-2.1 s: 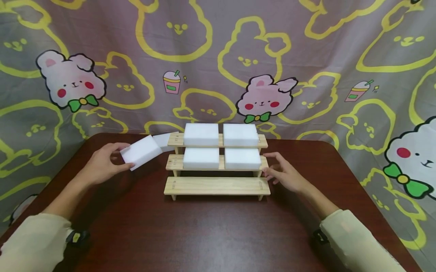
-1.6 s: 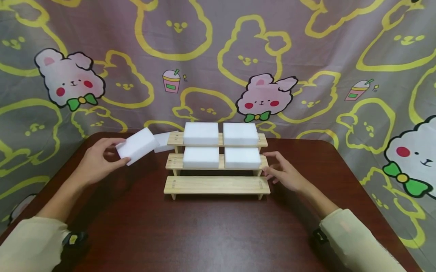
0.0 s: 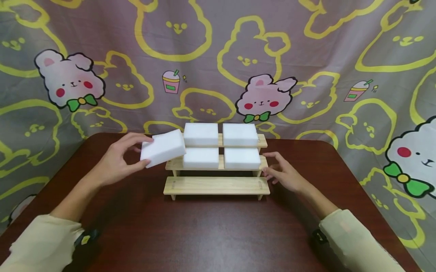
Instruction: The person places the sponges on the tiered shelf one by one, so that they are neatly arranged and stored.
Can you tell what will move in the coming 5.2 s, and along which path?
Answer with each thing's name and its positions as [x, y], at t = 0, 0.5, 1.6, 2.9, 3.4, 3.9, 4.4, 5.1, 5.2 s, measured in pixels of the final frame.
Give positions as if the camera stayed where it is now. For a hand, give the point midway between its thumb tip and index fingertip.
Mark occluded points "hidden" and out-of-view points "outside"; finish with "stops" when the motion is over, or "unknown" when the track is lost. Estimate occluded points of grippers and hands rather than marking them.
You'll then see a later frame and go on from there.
white rectangular sponge: [163, 148] [178, 153] [199, 156] [229, 181] [239, 191] stops
left hand: [151, 152] [165, 155] [186, 160] [215, 183] [226, 194] [230, 194] stops

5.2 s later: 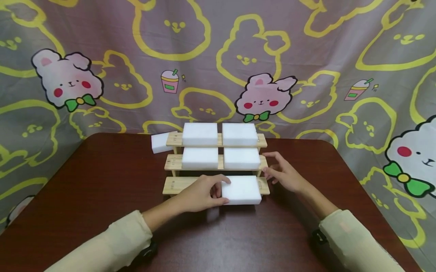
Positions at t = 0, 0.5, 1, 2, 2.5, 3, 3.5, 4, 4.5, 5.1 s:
left hand: [229, 193] [230, 192] [231, 193] [232, 189] [231, 185] [231, 184] [232, 187] [231, 187] [228, 187] [209, 168]

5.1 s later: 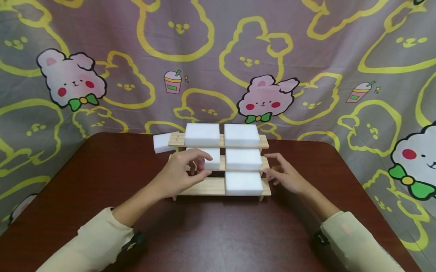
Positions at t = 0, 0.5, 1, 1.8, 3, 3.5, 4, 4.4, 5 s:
white rectangular sponge: [163, 143] [163, 143] [163, 143] [164, 143] [161, 146] [158, 147] [154, 147] [154, 147] [148, 143]
left hand: [211, 168] [189, 145] [166, 136] [157, 138] [154, 146] [151, 147] [145, 148] [145, 148] [136, 146]

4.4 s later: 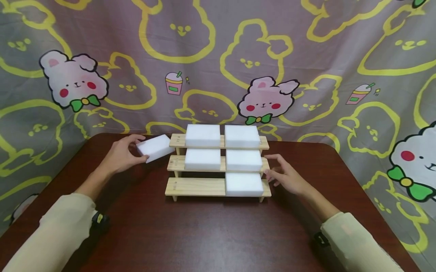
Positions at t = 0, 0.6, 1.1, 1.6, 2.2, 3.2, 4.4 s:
white rectangular sponge: [155, 148] [148, 144] [143, 138] [147, 134] [162, 137] [189, 156] [204, 191]
left hand: [145, 148] [137, 147] [129, 143] [132, 140] [147, 142] [174, 159] [191, 193]

